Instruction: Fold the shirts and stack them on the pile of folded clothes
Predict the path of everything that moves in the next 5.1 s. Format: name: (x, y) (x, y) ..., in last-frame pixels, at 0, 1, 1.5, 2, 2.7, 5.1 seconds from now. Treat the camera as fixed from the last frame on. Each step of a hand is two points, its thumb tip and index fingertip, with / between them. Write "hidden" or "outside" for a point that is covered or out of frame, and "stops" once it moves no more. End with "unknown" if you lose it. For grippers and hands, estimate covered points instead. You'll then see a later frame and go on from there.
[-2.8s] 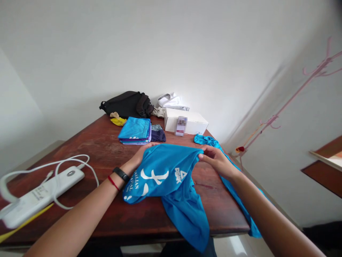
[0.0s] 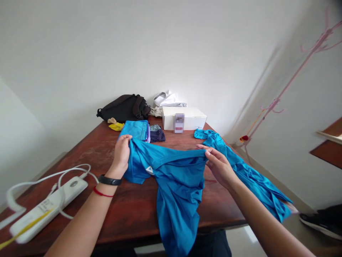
blue PEAK T-shirt: (175, 182) (174, 188) (178, 212) outside (172, 191) (163, 201)
left hand: (130, 136)/(131, 137) (145, 169)/(150, 164) (144, 189)/(146, 185) (130, 226)/(128, 228) (140, 139)/(137, 143) (124, 202)/(120, 200)
right hand: (206, 151)/(206, 157) (201, 173)/(201, 175) (209, 226)/(200, 205) unknown

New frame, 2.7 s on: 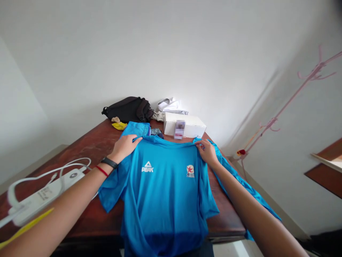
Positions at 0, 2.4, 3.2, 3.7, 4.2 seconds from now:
blue PEAK T-shirt: (166, 194) (156, 203) (158, 207) (159, 206) (160, 202)
left hand: (142, 140)/(138, 143) (121, 198)/(116, 195) (122, 175)/(119, 167) (149, 155)/(151, 149) (148, 159)/(147, 157)
right hand: (196, 146)/(193, 146) (208, 206)/(212, 210) (219, 184)/(221, 191) (184, 154)/(179, 152) (181, 161)/(178, 160)

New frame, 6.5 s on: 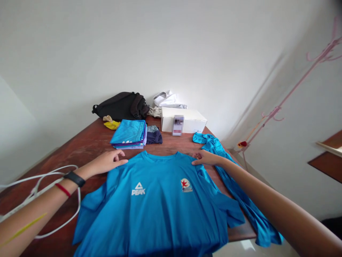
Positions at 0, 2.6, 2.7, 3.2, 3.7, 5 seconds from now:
left hand: (128, 160)/(124, 157) (53, 197)/(67, 181) unknown

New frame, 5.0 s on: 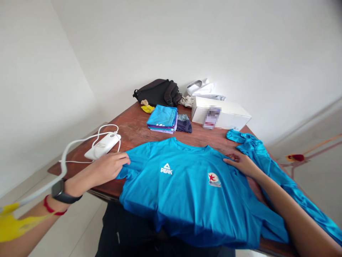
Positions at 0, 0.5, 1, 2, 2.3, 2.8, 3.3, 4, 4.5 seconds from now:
blue PEAK T-shirt: (187, 191) (186, 190) (185, 189) (182, 188) (182, 184) (182, 179) (179, 180) (177, 183) (178, 183)
right hand: (223, 159)/(223, 157) (223, 159)/(223, 158) (223, 156)/(224, 156) (210, 149)/(213, 152) (211, 144)/(214, 146) (215, 149)/(223, 153) (246, 185)/(259, 194) (257, 176)/(259, 182) (268, 167)/(270, 173)

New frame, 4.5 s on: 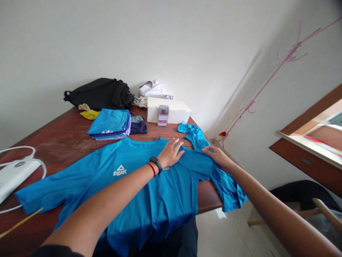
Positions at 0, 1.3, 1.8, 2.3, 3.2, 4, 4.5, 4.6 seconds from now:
left hand: (184, 152)/(183, 144) (185, 152)/(184, 150) (187, 157)/(185, 148) (186, 141)/(187, 142) (174, 164)/(168, 145) (188, 204)/(192, 202) (198, 198)/(196, 200) (201, 200)/(199, 201)
right hand: (201, 149)/(204, 153) (208, 156)/(206, 153) (209, 152)/(209, 150) (207, 144)/(206, 141) (182, 142)/(180, 140) (176, 154)/(173, 149) stops

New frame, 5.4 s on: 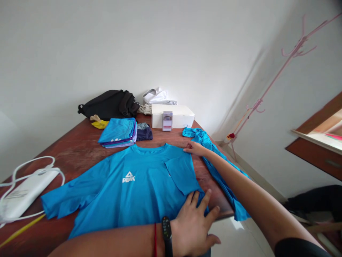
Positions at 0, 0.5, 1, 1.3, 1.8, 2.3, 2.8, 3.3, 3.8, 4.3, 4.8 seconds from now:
blue PEAK T-shirt: (142, 194) (143, 195) (144, 194) (147, 199) (147, 199) (147, 199) (146, 200) (145, 201) (146, 201) (145, 201) (141, 202)
left hand: (224, 246)/(221, 208) outside/(221, 230) (221, 255)/(217, 237) (182, 182)/(183, 171) (173, 177)/(174, 161) (172, 177)/(173, 162) (172, 177)/(173, 162) (172, 177)/(176, 167) (174, 178)/(177, 177) (176, 185)/(179, 173) (183, 170)/(187, 172)
right hand: (183, 151)/(187, 151) (183, 149)/(186, 150) (186, 148)/(187, 148) (183, 154)/(182, 149) (177, 179)/(173, 161) (197, 197)/(193, 179) (201, 191)/(197, 190) (195, 189)/(194, 190) (190, 193)/(186, 183) (189, 179)/(185, 175) (185, 179)/(190, 177)

